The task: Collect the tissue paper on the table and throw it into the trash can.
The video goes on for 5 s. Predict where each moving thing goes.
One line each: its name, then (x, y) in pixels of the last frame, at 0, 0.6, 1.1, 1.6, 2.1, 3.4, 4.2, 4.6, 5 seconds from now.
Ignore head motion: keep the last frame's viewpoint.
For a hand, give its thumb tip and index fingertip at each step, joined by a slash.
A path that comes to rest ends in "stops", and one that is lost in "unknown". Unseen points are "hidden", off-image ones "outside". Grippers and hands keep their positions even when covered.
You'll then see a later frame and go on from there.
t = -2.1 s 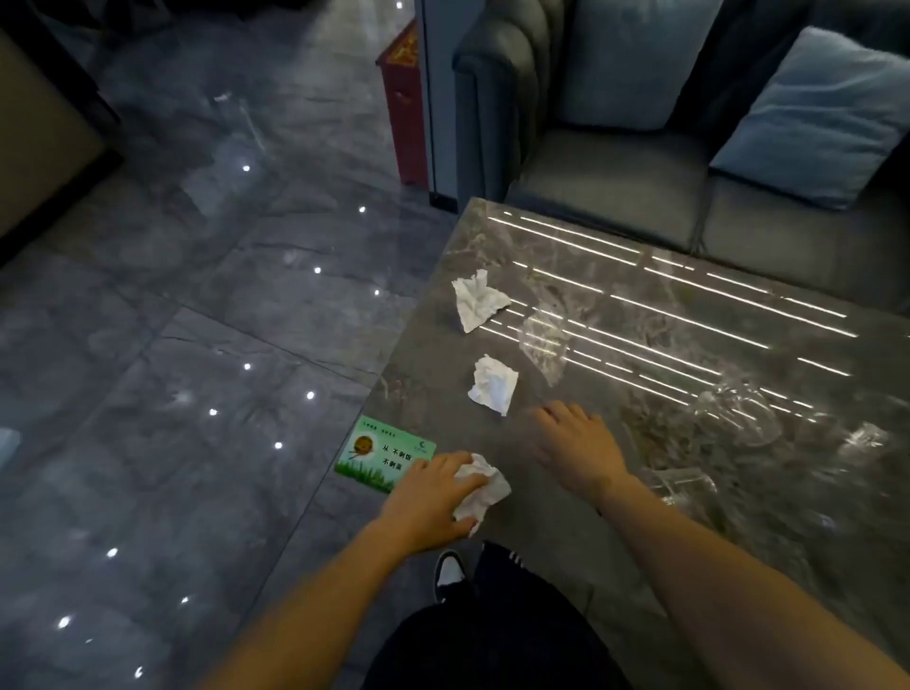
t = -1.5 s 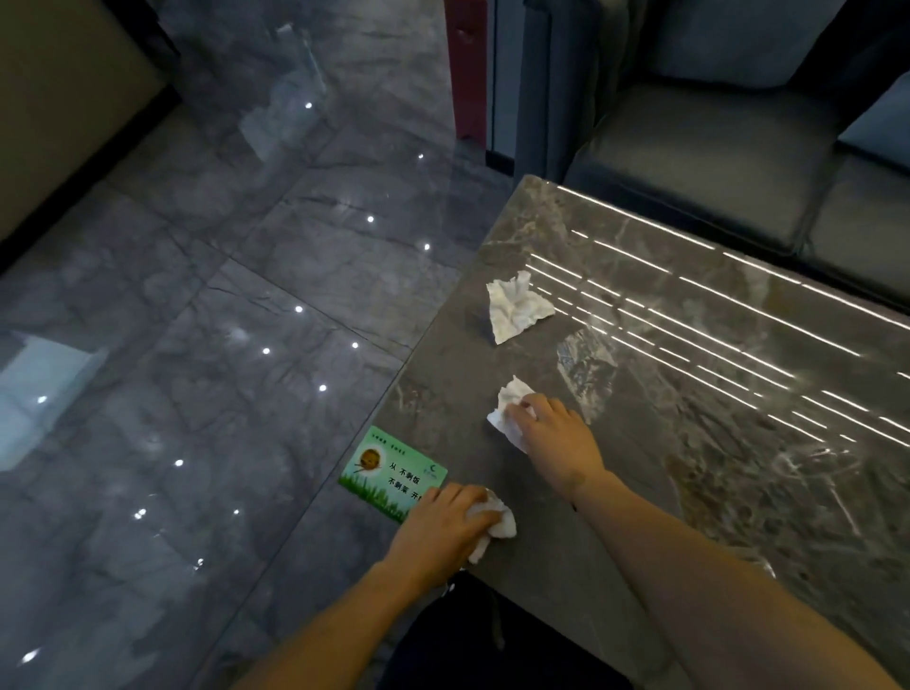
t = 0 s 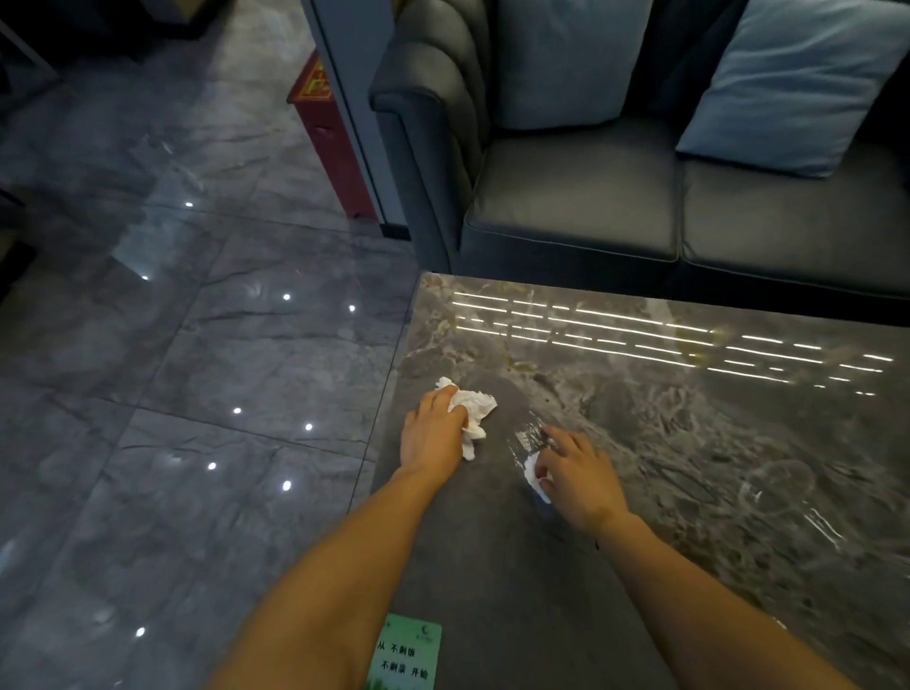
crumpled white tissue: (537, 477) (537, 488) (568, 537) (611, 673) outside outside outside outside outside
large crumpled white tissue: (469, 413) (467, 446) (480, 502) (468, 656) outside outside outside outside outside
left hand: (463, 430)/(462, 419) (459, 456)/(459, 428) (468, 498)/(475, 482) (462, 656)/(465, 635) outside outside outside outside outside
right hand: (541, 475)/(539, 469) (537, 494)/(543, 487) (569, 533)/(560, 519) (596, 663)/(596, 629) outside outside outside outside outside

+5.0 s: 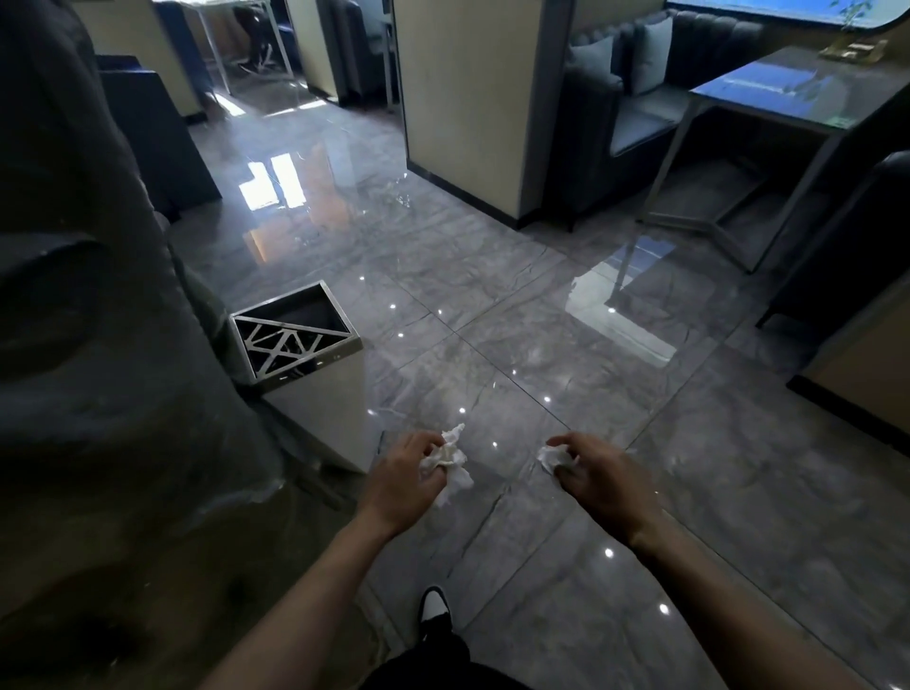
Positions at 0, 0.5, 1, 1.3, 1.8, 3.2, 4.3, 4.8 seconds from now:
crumpled white tissue: (555, 458) (455, 366) (412, 302) (396, 281) (362, 292) (285, 340) stops
large crumpled white tissue: (449, 458) (386, 373) (355, 328) (346, 312) (316, 324) (270, 345) (268, 354) (268, 354)
left hand: (440, 463)/(440, 442) (385, 377)/(382, 363) (352, 329)/(348, 320) (344, 315)/(338, 308) (314, 328)/(307, 321) (278, 355)/(261, 346) (287, 356)/(259, 353) (292, 346)/(270, 355)
right hand: (548, 462)/(544, 440) (451, 372)/(448, 356) (412, 306)/(406, 293) (398, 286)/(390, 274) (365, 297)/(352, 288) (286, 341)/(272, 328) (301, 335)/(293, 314) (310, 316)/(305, 313)

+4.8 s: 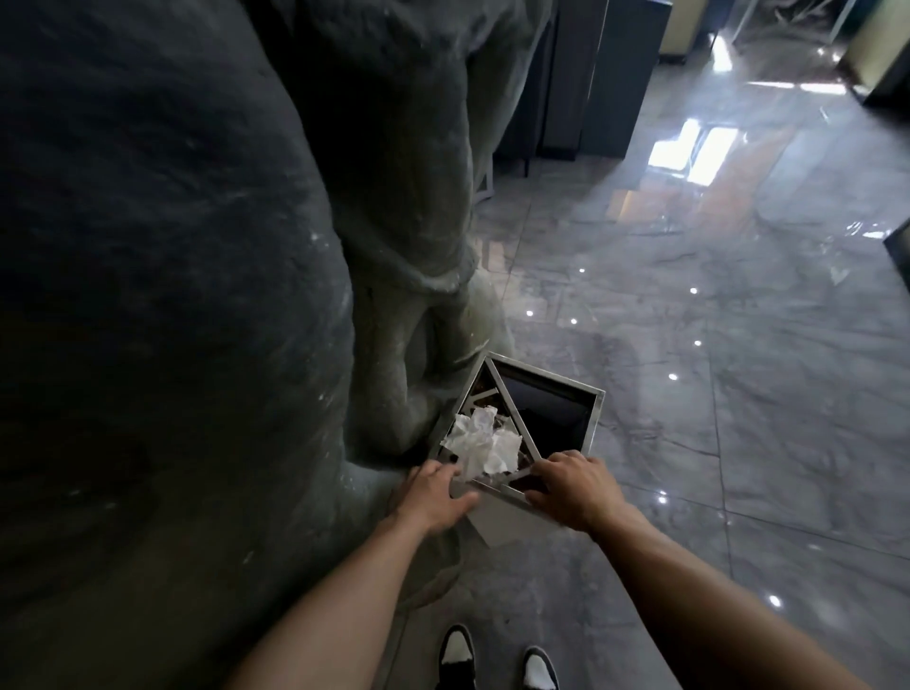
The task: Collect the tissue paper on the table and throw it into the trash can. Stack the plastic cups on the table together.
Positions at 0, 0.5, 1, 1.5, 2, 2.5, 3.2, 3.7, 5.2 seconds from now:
left hand: (477, 495)/(457, 467) (471, 538)/(444, 504) outside/(335, 684) outside unknown
right hand: (525, 489)/(528, 468) (527, 520)/(514, 483) (445, 631)/(412, 581) outside outside unknown

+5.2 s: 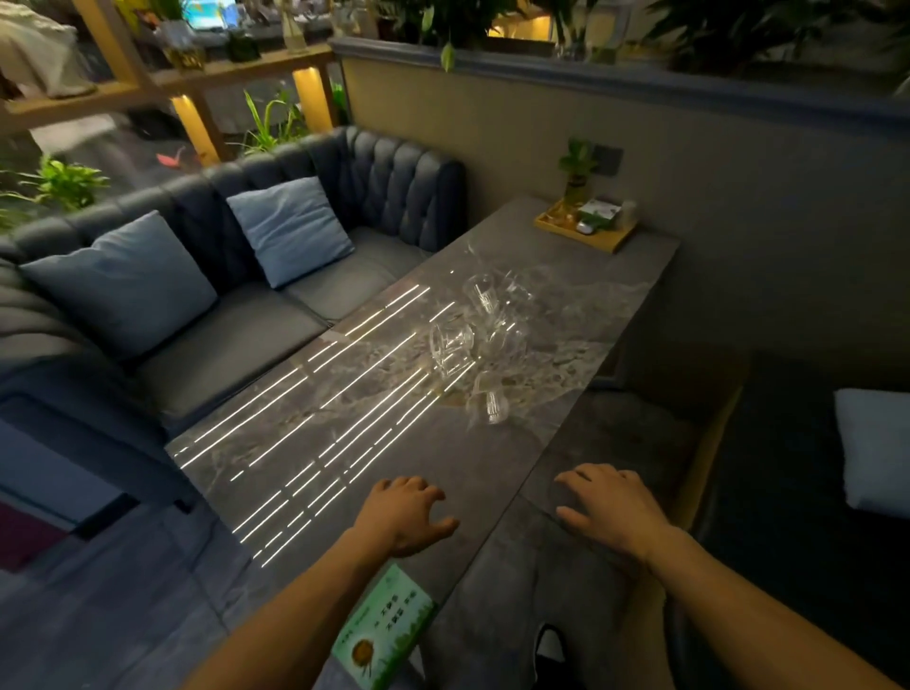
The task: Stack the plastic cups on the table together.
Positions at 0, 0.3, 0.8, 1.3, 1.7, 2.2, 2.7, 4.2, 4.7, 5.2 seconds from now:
clear plastic cup: (489, 398) (489, 398) (489, 398) (489, 398) (489, 398) (489, 410) (511, 377) (556, 325) (556, 319) (573, 329)
clear plastic cup: (452, 346) (452, 346) (452, 346) (452, 346) (452, 346) (451, 348) (447, 352) (539, 325) (547, 320) (570, 330)
left hand: (458, 516)/(441, 491) (480, 480)/(457, 463) (469, 445)/(445, 432) (453, 389)/(431, 370) (445, 361)/(427, 323) (448, 358)/(436, 321) (452, 356)/(429, 335) (567, 311)/(532, 295) (572, 310)/(547, 290) (530, 296)/(497, 315)
right hand: (555, 503)/(555, 471) (571, 460)/(568, 440) (562, 422)/(553, 406) (533, 379)/(506, 363) (513, 384)/(471, 366) (495, 390)/(465, 383) (520, 374)/(496, 355) (567, 331)/(541, 300) (559, 328)/(537, 296) (570, 329)/(566, 305)

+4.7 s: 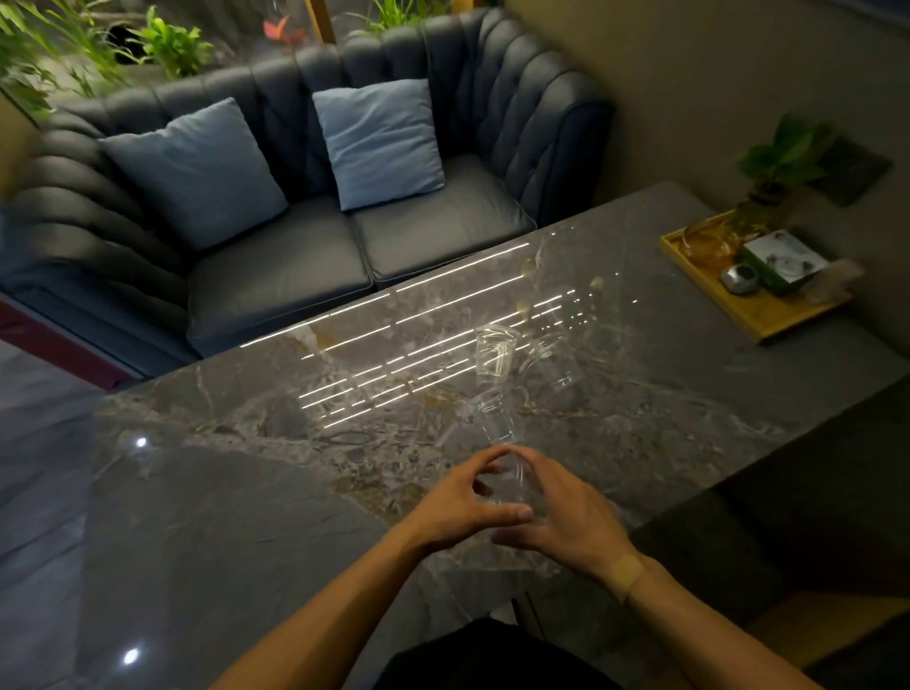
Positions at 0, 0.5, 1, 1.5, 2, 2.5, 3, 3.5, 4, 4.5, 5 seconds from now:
clear plastic cup: (523, 491) (561, 497) (608, 508) (578, 502) (513, 468) (471, 460) (495, 426) (573, 385) (643, 370) (642, 373) (610, 372)
clear plastic cup: (508, 485) (558, 497) (603, 509) (575, 501) (515, 470) (477, 462) (496, 431) (564, 395) (630, 382) (629, 385) (598, 383)
clear plastic cup: (492, 417) (492, 417) (501, 422) (497, 423) (465, 447) (446, 455) (481, 426) (566, 386) (635, 371) (634, 374) (602, 373)
clear plastic cup: (496, 351) (496, 351) (496, 351) (496, 351) (496, 351) (496, 351) (496, 351) (496, 351) (496, 351) (489, 350) (517, 341)
left hand: (533, 513)/(521, 446) (518, 419)/(477, 407) (519, 398)/(461, 394) (516, 425)/(471, 388) (491, 478)/(465, 420) (464, 487)/(445, 430) (498, 447)/(471, 406) (543, 360)/(509, 353) (524, 340)/(482, 317) (512, 344)/(471, 306) (541, 365)/(508, 307)
right hand: (490, 537)/(506, 443) (530, 526)/(571, 456) (571, 528)/(620, 471) (541, 524)/(586, 461) (479, 509)/(514, 431) (436, 502)/(466, 419) (469, 469)/(484, 388) (565, 418)/(569, 350) (631, 400)/(635, 338) (628, 404)/(631, 342) (601, 408)/(599, 342)

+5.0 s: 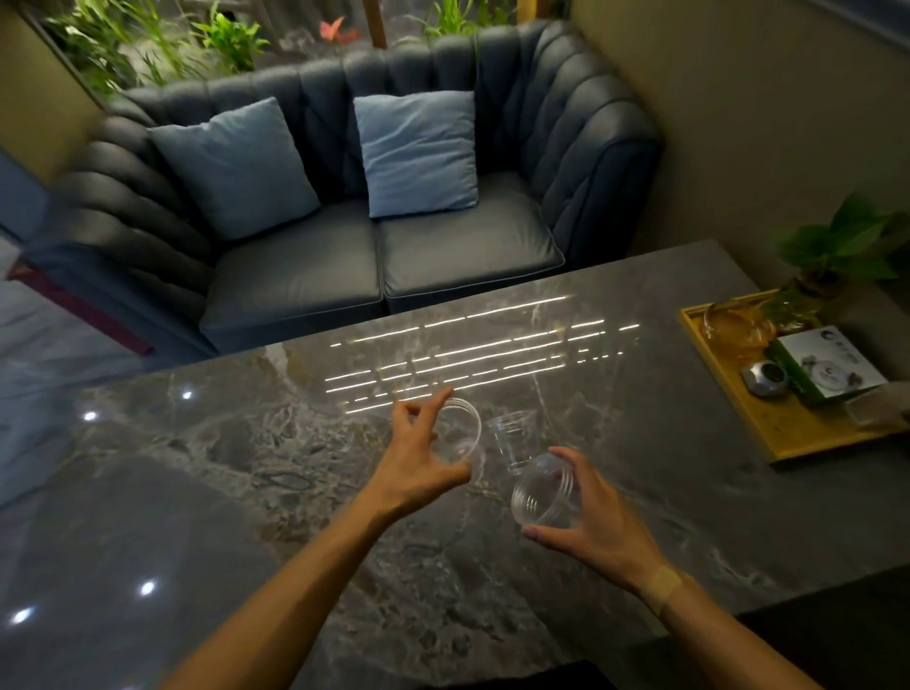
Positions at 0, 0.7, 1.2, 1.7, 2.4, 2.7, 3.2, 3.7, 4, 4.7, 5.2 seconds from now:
clear plastic cup: (547, 492) (556, 512) (554, 514) (561, 503) (640, 522) (643, 526) (606, 513) (586, 514) (588, 514) (564, 525) (549, 581)
clear plastic cup: (543, 491) (552, 510) (549, 512) (556, 501) (637, 520) (640, 524) (603, 511) (583, 512) (585, 512) (561, 522) (550, 579)
clear plastic cup: (540, 489) (549, 509) (545, 511) (552, 499) (634, 518) (637, 522) (601, 509) (580, 510) (582, 510) (560, 522) (550, 579)
clear plastic cup: (454, 430) (522, 501) (534, 506) (546, 497) (630, 517) (633, 521) (596, 508) (576, 509) (578, 509) (557, 519) (550, 575)
clear plastic cup: (515, 438) (515, 438) (515, 438) (515, 438) (515, 438) (516, 445) (510, 418) (534, 481) (558, 501) (553, 518) (547, 579)
left hand: (472, 465)/(452, 388) (549, 545)/(519, 454) (564, 550)/(536, 463) (563, 526)/(537, 442) (543, 417)/(503, 396) (540, 421)/(506, 400) (529, 444)/(526, 388) (557, 522)/(555, 454) (579, 549)/(578, 461) (571, 570)/(571, 468) (526, 632)/(555, 516)
right hand: (523, 537)/(548, 448) (521, 558)/(547, 460) (525, 563)/(546, 464) (536, 547)/(564, 458) (609, 559)/(650, 479) (613, 561)/(654, 481) (578, 551)/(613, 469) (559, 558)/(589, 471) (558, 558)/(588, 469) (528, 571)/(569, 479) (513, 629)/(574, 542)

